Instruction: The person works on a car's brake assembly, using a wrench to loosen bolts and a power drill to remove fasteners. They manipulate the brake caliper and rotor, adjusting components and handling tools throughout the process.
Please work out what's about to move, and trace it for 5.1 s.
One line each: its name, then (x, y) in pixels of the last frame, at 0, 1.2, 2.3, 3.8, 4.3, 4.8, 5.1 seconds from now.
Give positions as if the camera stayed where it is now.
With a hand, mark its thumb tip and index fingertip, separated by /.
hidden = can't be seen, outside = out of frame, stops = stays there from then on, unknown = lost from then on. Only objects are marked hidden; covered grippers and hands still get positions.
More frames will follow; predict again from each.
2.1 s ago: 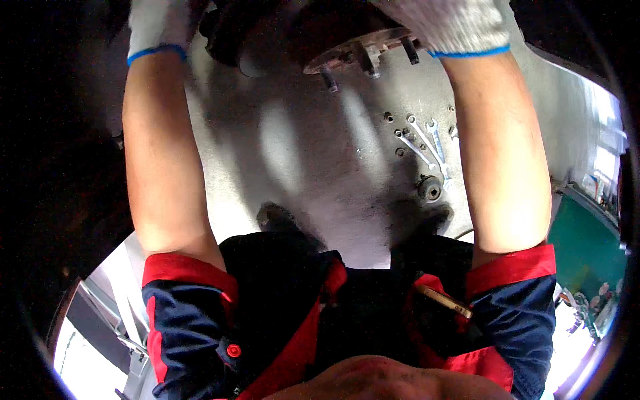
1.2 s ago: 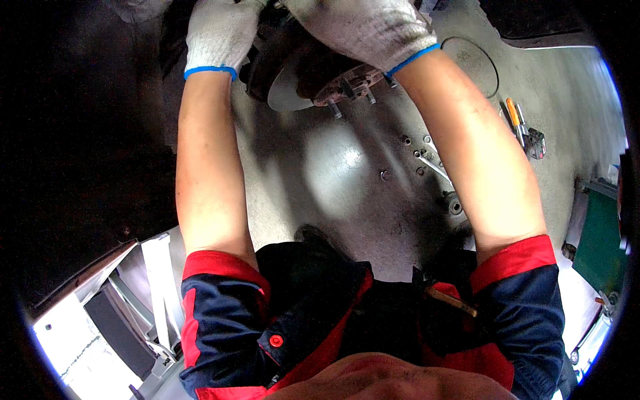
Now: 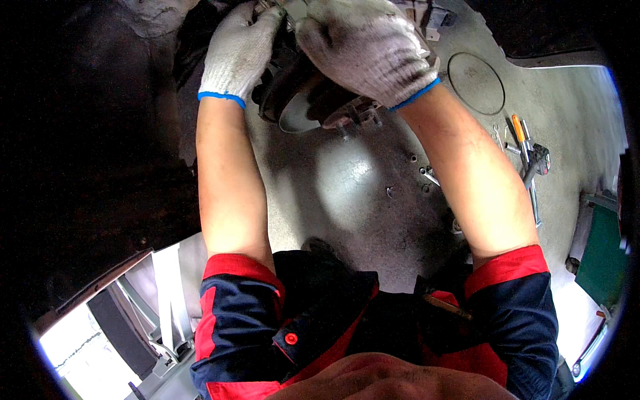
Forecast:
rusty combination wrench: hidden hidden hidden (129, 61) (80, 126) (369, 154) hidden
long silver combination wrench: (431, 172) (431, 172) (436, 177) hidden hidden (356, 140) (415, 162)
left hand: (274, 8)/(270, 0) (243, 26)/(243, 25) (239, 34)/(202, 39) (146, 14)/(180, 5) (150, 41)/(152, 40) (425, 176)/(417, 153) (344, 52)/(316, 14)
right hand: (308, 22)/(321, 19) (532, 86)/(532, 80) (456, 183)/(458, 179) outside/(348, 1) (364, 19)/outside (414, 200)/(410, 189) (457, 192)/(455, 189)

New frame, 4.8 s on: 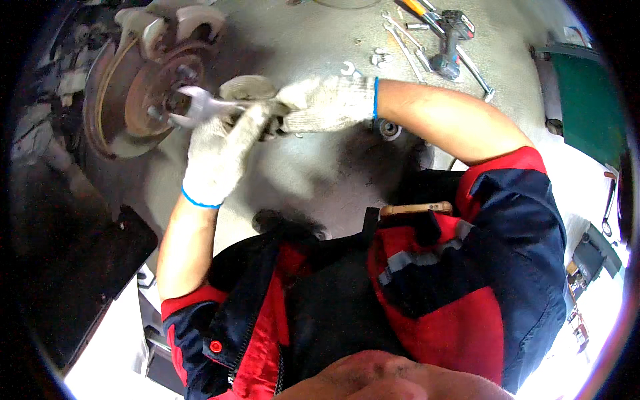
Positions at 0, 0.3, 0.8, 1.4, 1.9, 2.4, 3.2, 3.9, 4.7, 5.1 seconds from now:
rusty combination wrench: (255, 108) hidden hidden hidden (365, 34) (335, 21) (179, 1) (59, 119) (61, 97) (89, 115)
long silver combination wrench: (228, 105) (306, 90) (393, 87) (393, 87) (393, 87) (393, 87) (393, 87) hidden hidden hidden
short silver wrench: (405, 32) (405, 32) (405, 32) (406, 33) (407, 13) outside (134, 4) hidden hidden hidden
left hand: (251, 105)/(247, 87) (129, 69)/(98, 65) (113, 72)/(90, 89) (117, 77)/(92, 88) (103, 84)/(97, 82) (108, 91)/(99, 88) (134, 82)/(106, 73) (41, 134)/(53, 112) unknown
right hand: (286, 129)/(288, 120) (379, 98)/(379, 96) (413, 67)/(414, 67) (411, 42)/(414, 42) (408, 26)/(412, 26) (362, 35)/(372, 36) (202, 13)/outside (72, 73)/(88, 35) (77, 70)/(93, 37) (73, 80)/(83, 45)

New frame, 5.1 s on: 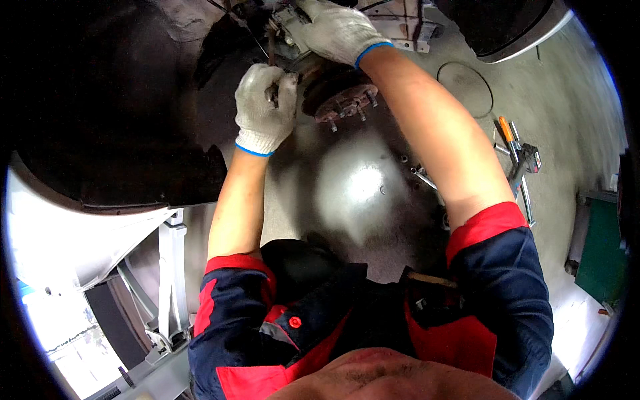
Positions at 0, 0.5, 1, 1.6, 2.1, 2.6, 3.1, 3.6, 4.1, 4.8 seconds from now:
rusty combination wrench: (272, 62) (241, 50) (229, 30) (249, 58) (227, 19) (209, 19) (217, 18) (254, 57) (256, 58) (213, 21)
left hand: (288, 75)/(283, 76) (211, 56)/(223, 57) (214, 24)/(213, 18) (259, 68)/(259, 64) outside/(212, 1) (186, 19)/(190, 20) (193, 6)/(201, 6) (257, 61)/(259, 64) (265, 67)/(265, 70) (203, 11)/(190, 7)
right hand: (285, 25)/(296, 6) (281, 11)/(297, 6) (280, 10)/(298, 6) (287, 10)/(313, 4) (290, 11)/(314, 5) (276, 13)/(303, 8) (281, 11)/(307, 6) (286, 15)/(310, 5) stops

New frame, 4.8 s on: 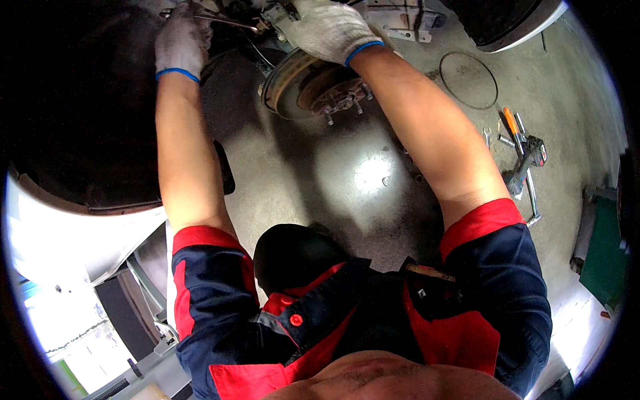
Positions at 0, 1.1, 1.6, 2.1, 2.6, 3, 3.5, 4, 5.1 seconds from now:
rusty combination wrench: (212, 19) (255, 59) (232, 41) (232, 40) (190, 96) (198, 164) (199, 167) (190, 116) (197, 57)
left hand: (200, 11)/(188, 7) (265, 70)/(266, 75) (200, 32)/(221, 41) (201, 35)/(222, 43) (157, 108)/(177, 117) (196, 185)/(209, 178) (210, 176)/(218, 162) (154, 117)/(165, 93) (189, 53)/(182, 56)
right hand: (281, 8)/(304, 1) (276, 10)/(301, 3) (279, 3)/outside (281, 15)/outside (297, 19)/outside (398, 74)/(414, 42) (416, 103)/(425, 75) (346, 36)/(344, 5) (280, 26)/(266, 9)

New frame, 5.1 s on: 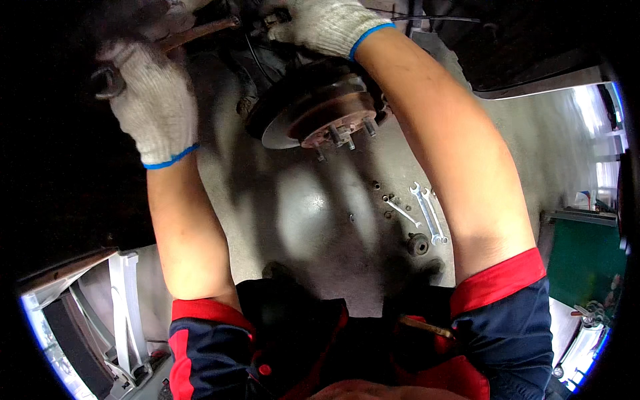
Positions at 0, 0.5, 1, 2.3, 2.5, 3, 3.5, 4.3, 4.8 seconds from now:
rusty combination wrench: (172, 43) (208, 20) (221, 1) (233, 22) (260, 72) (251, 65) (212, 30) (242, 59) (222, 19)
left hand: (165, 33)/(152, 38) (193, 8)/(182, 1) outside (215, 21)/(231, 6) (279, 84)/(275, 74) (263, 71)/(266, 60) (179, 41)/(178, 4) (253, 61)/(256, 50) (206, 3)/outside
right hand: (282, 29)/(269, 5) (270, 28)/outside (277, 29)/(265, 1) (295, 11)/(294, 12) (297, 13)/(297, 13) stops

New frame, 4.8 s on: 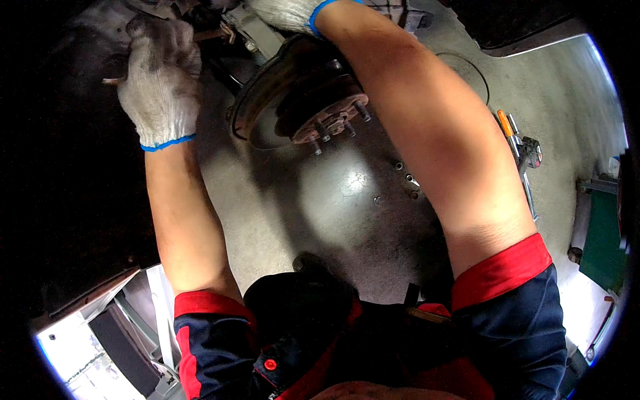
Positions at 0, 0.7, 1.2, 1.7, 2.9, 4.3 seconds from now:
rusty combination wrench: (180, 45) (201, 54) (208, 46) (194, 41) (200, 37) (209, 32)
left hand: (157, 39)/(164, 25) (216, 50)/(213, 56) (220, 49)/(219, 48) (215, 43)/(215, 34) (229, 35)/(223, 19) (226, 31)/(216, 31)
right hand: (262, 7)/(267, 7) (254, 29)/(283, 16) (244, 43)/(267, 41) (244, 47)/(264, 44) (248, 34)/(276, 18) (251, 46)/(268, 29)

